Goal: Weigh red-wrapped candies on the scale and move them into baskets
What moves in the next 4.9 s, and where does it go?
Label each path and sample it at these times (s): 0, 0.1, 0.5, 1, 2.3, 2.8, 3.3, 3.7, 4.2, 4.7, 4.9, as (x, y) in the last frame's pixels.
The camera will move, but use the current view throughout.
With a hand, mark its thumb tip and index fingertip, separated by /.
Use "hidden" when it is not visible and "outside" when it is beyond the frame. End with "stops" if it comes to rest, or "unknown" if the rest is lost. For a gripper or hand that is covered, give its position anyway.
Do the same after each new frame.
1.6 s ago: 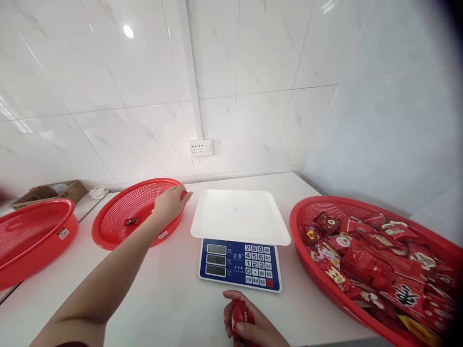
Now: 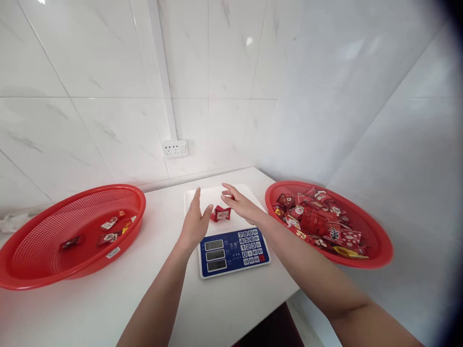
yellow wrapped candy: (349, 253) (349, 253) (349, 253) (349, 253) (349, 253) (349, 253) (349, 253) (349, 253) (349, 253) (335, 246) (331, 244)
left hand: (210, 205)/(199, 190) (202, 203)/(185, 187) (160, 213)/(135, 194) (165, 202)/(156, 188) (143, 207)/(136, 193) (155, 206)/(147, 191) stops
right hand: (222, 196)/(222, 185) (225, 193)/(226, 182) (240, 197)/(240, 184) unknown

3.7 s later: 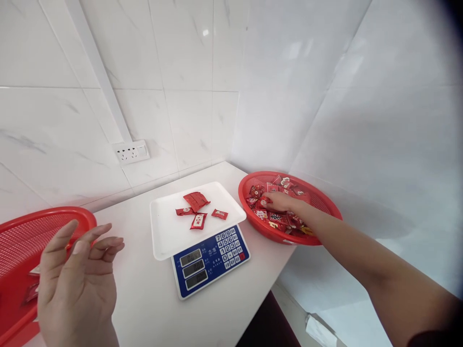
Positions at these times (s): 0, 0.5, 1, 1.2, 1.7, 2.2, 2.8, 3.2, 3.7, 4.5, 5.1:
yellow wrapped candy: (307, 230) (307, 230) (301, 228) (299, 228) (293, 199) (265, 203) (212, 223) (206, 222) (210, 213) stops
orange-red candy with gold lettering: hidden hidden hidden hidden hidden hidden (194, 224) (163, 238) (135, 252) (43, 323) (223, 289)

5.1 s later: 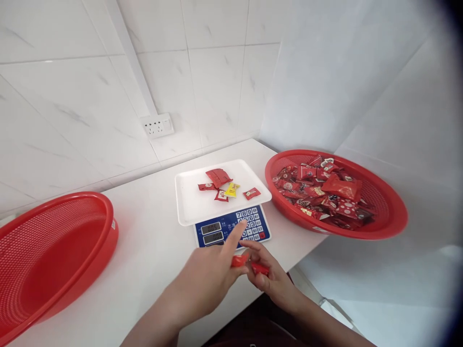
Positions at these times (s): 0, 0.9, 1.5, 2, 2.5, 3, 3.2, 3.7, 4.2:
red candy with white square label: (222, 196) (222, 196) (222, 196) (218, 190) (215, 192) (121, 220) stops
yellow wrapped candy: (232, 190) (232, 190) (232, 190) (232, 190) (232, 190) (232, 190) (232, 190) (226, 180) hidden
orange-red candy with gold lettering: (241, 260) (284, 232) (268, 252) (261, 260) (261, 260) (261, 261) stops
orange-red candy with gold lettering: (260, 269) (293, 235) (274, 251) hidden hidden hidden hidden hidden hidden
red plastic mesh basket: (47, 265) (96, 237) (112, 227) stops
right hand: (252, 272)/(237, 247) (278, 228)/(275, 228) (261, 247)/(262, 251) (256, 262)/(257, 266) (257, 263)/(258, 266) stops

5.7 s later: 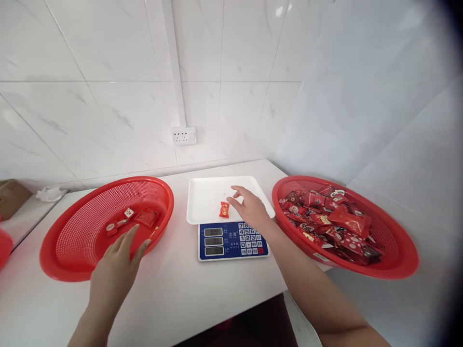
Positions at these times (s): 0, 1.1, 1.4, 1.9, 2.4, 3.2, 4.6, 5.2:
maroon candy with white print: hidden hidden hidden hidden (252, 259) (232, 205) stops
red snack packet with printed characters: hidden hidden hidden (262, 259) (224, 271) (234, 289) (237, 283) (237, 281)
right hand: (230, 197)/(232, 189) (284, 247)/(280, 251) (306, 221)/(298, 210) (268, 262)/(259, 256) (249, 261)/(249, 260) (235, 222)/(240, 203) (238, 201)/(236, 204) (231, 189)/(228, 187)

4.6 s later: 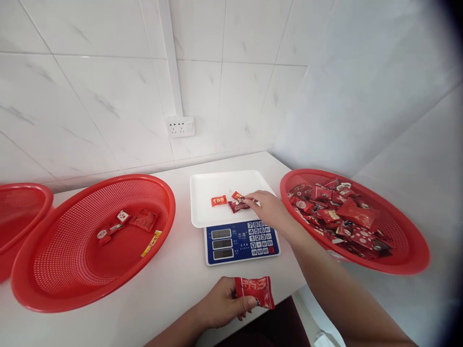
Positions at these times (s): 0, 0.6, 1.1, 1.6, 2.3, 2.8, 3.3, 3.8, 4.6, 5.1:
red snack packet with printed characters: (255, 292) (254, 289) (253, 285) (251, 279) (259, 280) (259, 278) (255, 281) (258, 289) (264, 192) (252, 194)
left hand: (257, 298)/(257, 309) (256, 296)/(254, 307) (254, 291)/(252, 301) (251, 283)/(251, 297) (266, 289)/(255, 297) (263, 283)/(262, 293) (254, 278)/(253, 292) (252, 281)/(251, 299) (254, 282)/(254, 296) (256, 284)/(255, 298)
right hand: (247, 199)/(244, 202) (239, 186)/(235, 184) (235, 210)/(232, 200) (247, 219)/(241, 209) (260, 275)/(256, 275) (263, 273)/(250, 273) (258, 272)/(255, 280) (263, 281)/(260, 287) (269, 196)/(266, 189) (249, 202)/(246, 191)

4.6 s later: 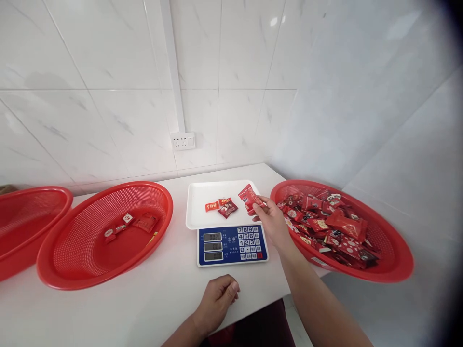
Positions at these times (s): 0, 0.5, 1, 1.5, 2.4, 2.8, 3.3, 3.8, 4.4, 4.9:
orange-red candy with gold lettering: (212, 206) (212, 206) (210, 206) (237, 190) (237, 286) stops
red snack packet with printed characters: (249, 199) (241, 201) stops
flat red packet with gold text: hidden hidden hidden hidden hidden hidden hidden (275, 214) (244, 214) (244, 214)
left hand: (237, 280)/(238, 295) (239, 283)/(239, 297) (238, 283)/(239, 297) (240, 284)/(239, 299) (242, 291)/(245, 283) (246, 290)/(246, 284) (249, 293)/(248, 286) (247, 289)/(248, 288) (242, 284)/(246, 279) (242, 281)/(237, 279)
right hand: (253, 202)/(253, 197) (239, 208)/(237, 199) (214, 208)/(207, 205) (239, 195)/(237, 184) (308, 237)/(298, 226) (317, 245)/(303, 235) (310, 223)/(305, 218) (285, 218)/(276, 208) (260, 250)/(259, 258) (238, 274)/(247, 288)

